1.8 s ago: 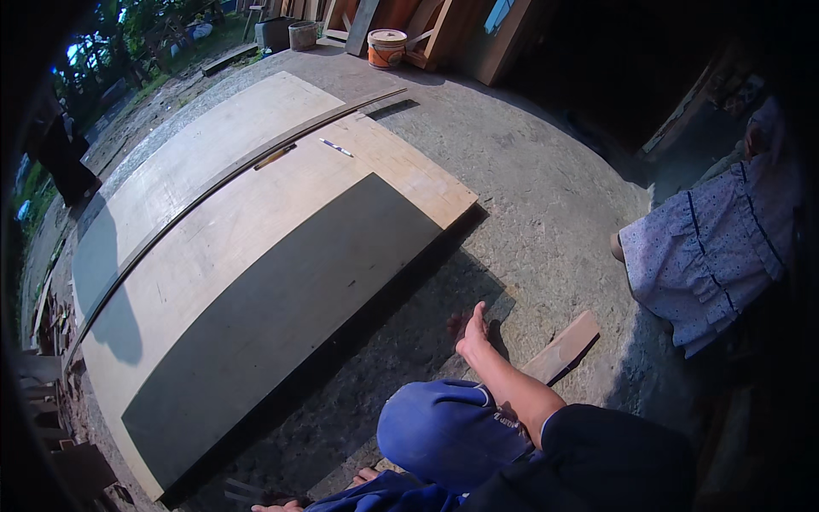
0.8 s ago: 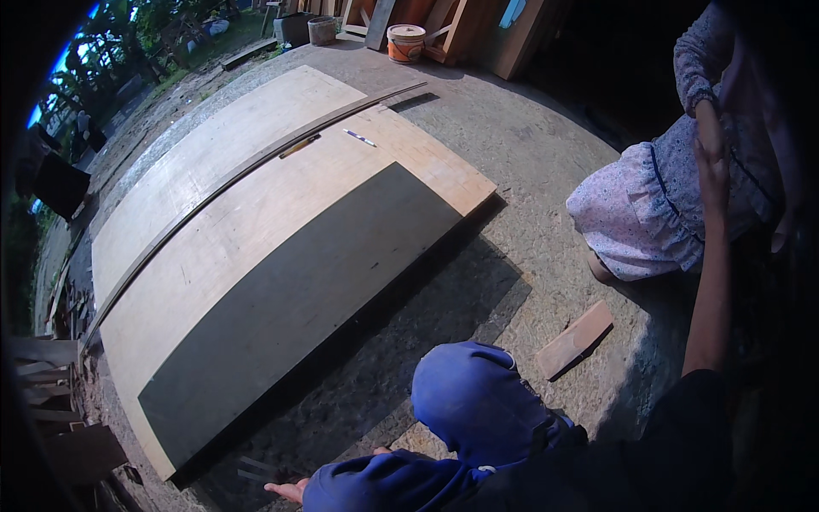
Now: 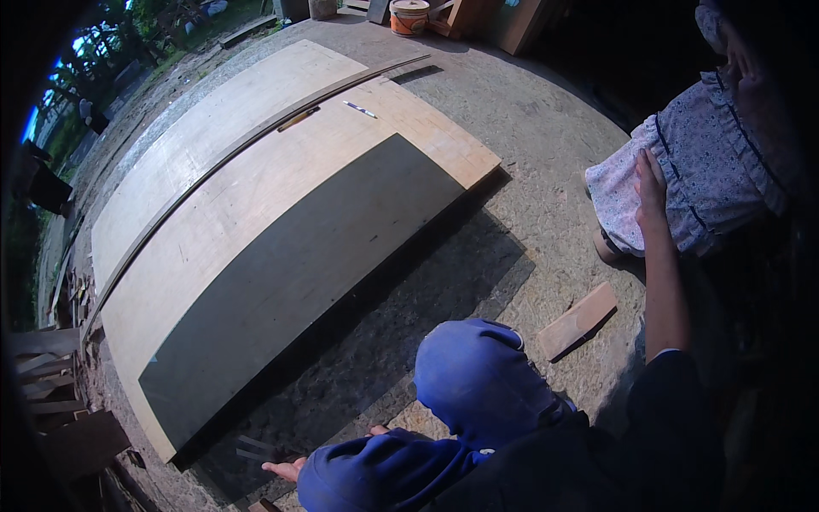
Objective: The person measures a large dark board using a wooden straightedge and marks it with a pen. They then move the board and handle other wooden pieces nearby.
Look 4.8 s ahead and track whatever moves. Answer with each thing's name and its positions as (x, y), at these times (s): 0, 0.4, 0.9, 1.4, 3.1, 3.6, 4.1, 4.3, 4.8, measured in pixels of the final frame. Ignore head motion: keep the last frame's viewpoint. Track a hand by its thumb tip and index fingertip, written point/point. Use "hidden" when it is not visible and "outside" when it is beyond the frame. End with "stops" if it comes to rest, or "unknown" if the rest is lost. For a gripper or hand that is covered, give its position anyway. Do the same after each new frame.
dark tinted glass sheet: (377, 339) (344, 378) (348, 377) (352, 368) (350, 380) (347, 378) (350, 383) (366, 350) (365, 349)
right hand: (639, 155)/(640, 155) (518, 247)/(499, 258) (520, 249)/(499, 258) (518, 253)/(494, 264) unknown

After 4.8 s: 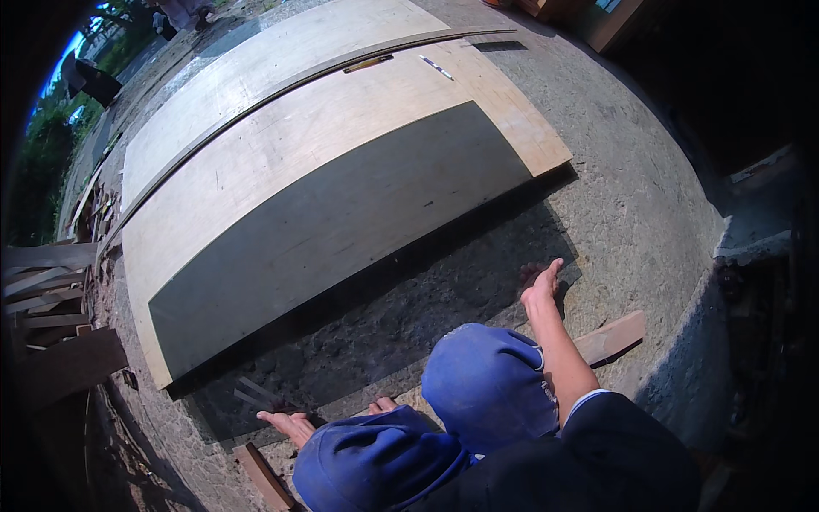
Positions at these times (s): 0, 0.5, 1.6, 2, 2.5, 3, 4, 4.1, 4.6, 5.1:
dark tinted glass sheet: (390, 314) (388, 313) (390, 314) (388, 316) (379, 336) (351, 303) (377, 282) (372, 268) (373, 256) (365, 246)
left hand: (257, 412)/(274, 405) (257, 412)/(275, 404) (258, 415)/(273, 405) (257, 418)/(273, 407) (264, 422)/(282, 409) (241, 413)/(252, 388) (232, 368)/(249, 354) (229, 367)/(247, 354) stops
right hand: (562, 260)/(536, 265) (562, 259)/(537, 265) (563, 259)/(538, 265) (562, 262)/(536, 268) (575, 265)/(550, 267) (580, 220)/(562, 223) (554, 220)/(530, 225) (550, 218)/(526, 224) (541, 213)/(517, 219) (514, 206)/(502, 215)

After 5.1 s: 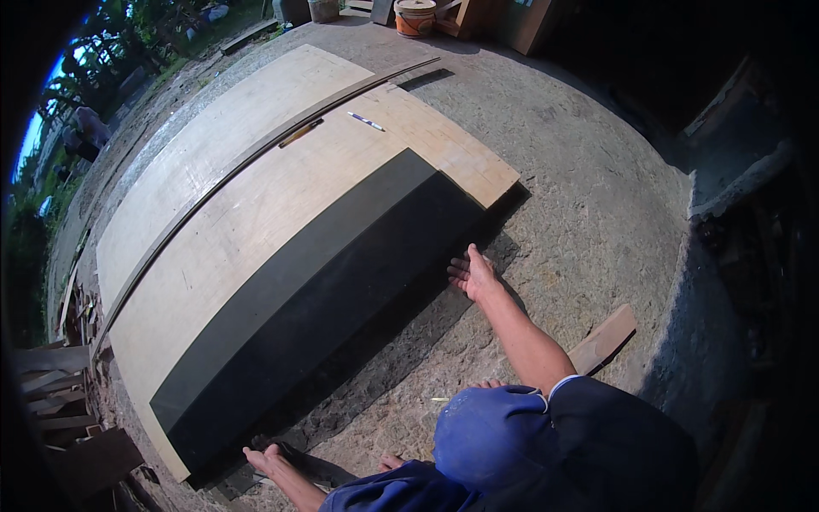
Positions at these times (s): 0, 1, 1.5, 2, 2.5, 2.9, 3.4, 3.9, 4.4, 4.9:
dark tinted glass sheet: (335, 320) (319, 307) (319, 303) (313, 301) (327, 294) stops
left hand: (238, 449)/(248, 438) (228, 414)/(237, 414) (233, 411)/(237, 414) (239, 410)/(240, 411) (236, 445)/(229, 438) (296, 418)/(289, 394) (319, 429)/(311, 415) outside/(413, 485) (318, 511)/(308, 503) (569, 280)/(540, 304)
right hand: (472, 243)/(463, 254) (437, 240)/(449, 257) (437, 238)/(452, 257) (397, 230)/(406, 231) (420, 396)/(421, 391) (446, 402)/(451, 400) (462, 379)/(447, 363) (555, 468)/(550, 432) (702, 332)/(695, 339) (659, 67)/(656, 74)

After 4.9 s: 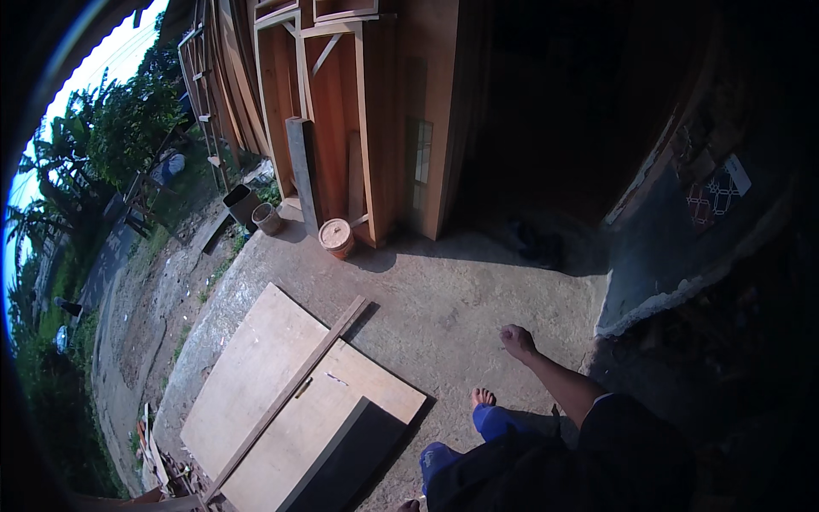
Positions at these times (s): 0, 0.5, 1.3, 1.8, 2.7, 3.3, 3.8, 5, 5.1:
clear narrow glass pane: (418, 147) (418, 147) (432, 147) (439, 147) (446, 149) (451, 157) (443, 159) (317, 146) (303, 140)
left hand: (408, 491)/(406, 491) (416, 406)/(419, 410) (376, 342)/(385, 348) (377, 236)/(375, 240) (414, 140)/(409, 132) (416, 144)/(412, 138) (390, 193)/(379, 189) (380, 325)/(377, 340) (367, 328)/(365, 344)
right hand: (499, 336)/(502, 333) (439, 182)/(441, 178) (429, 148)/(436, 135) (429, 152)/(435, 135) (428, 145)/(434, 139) (424, 154)/(429, 156) (417, 151)/(420, 155) (304, 142)/(309, 144) (287, 135)/(292, 137)

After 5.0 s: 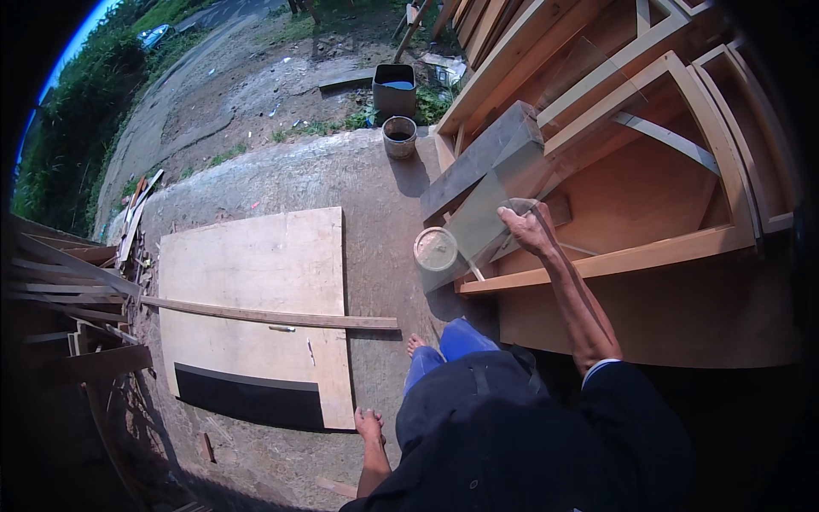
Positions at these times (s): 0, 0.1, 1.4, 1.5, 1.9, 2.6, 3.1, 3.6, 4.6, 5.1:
clear narrow glass pane: (518, 173) (510, 140) (529, 53) (528, 58) (527, 66) (513, 57) (500, 36) (492, 12) (508, 29) (528, 44)
left hand: (370, 410)/(359, 407) (359, 401)/(347, 399) (315, 233)/(309, 236) (312, 217)/(307, 221) (310, 215)/(305, 219) (319, 207)/(313, 212) (309, 217)/(303, 223) (299, 167)/(295, 174) (331, 173)/(320, 184) (358, 137)/(346, 146)
right hand: (504, 210)/(506, 215) (497, 166)/(500, 173) (521, 62)/(526, 70) (522, 66)/(527, 75) (516, 74)/(518, 81) (503, 64)/(504, 71) (495, 39)/(496, 47) (487, 19)/(490, 25) (495, 35)/(497, 41) (513, 47)/(514, 51)

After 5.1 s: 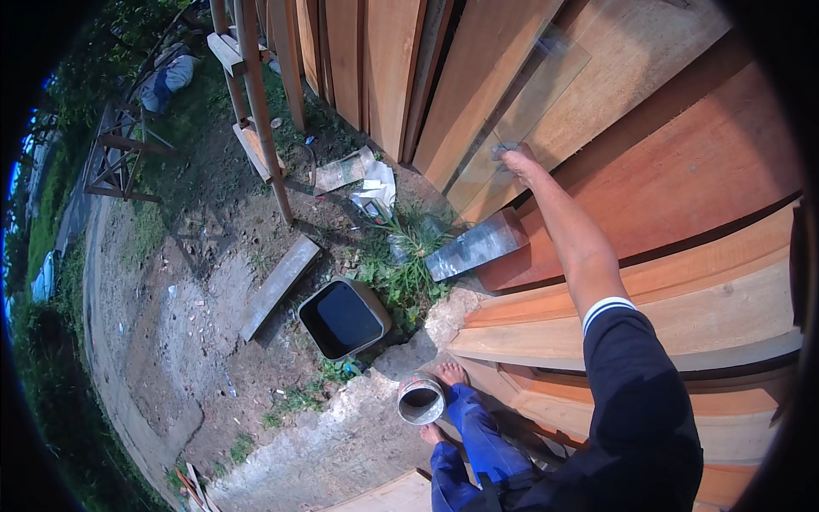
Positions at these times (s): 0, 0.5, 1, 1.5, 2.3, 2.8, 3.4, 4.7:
clear narrow glass pane: (514, 124) (532, 124) (522, 126) (509, 143) (509, 143) (509, 143) (509, 143) hidden
left hand: (411, 483)/(400, 481) (404, 474)/(392, 473) (398, 482)/(386, 480) (354, 497)/(347, 490) (310, 463)/(308, 452) (238, 399)/(237, 391) (199, 329)/(200, 320) (215, 217)/(226, 207)
right hand: (492, 149)/(493, 151) (511, 143)/(513, 142) (518, 158)/(547, 146) (509, 242)/(535, 220) (456, 471)/(460, 464) (401, 454)/(407, 449) (296, 372)/(299, 369) (336, 180)/(339, 184)

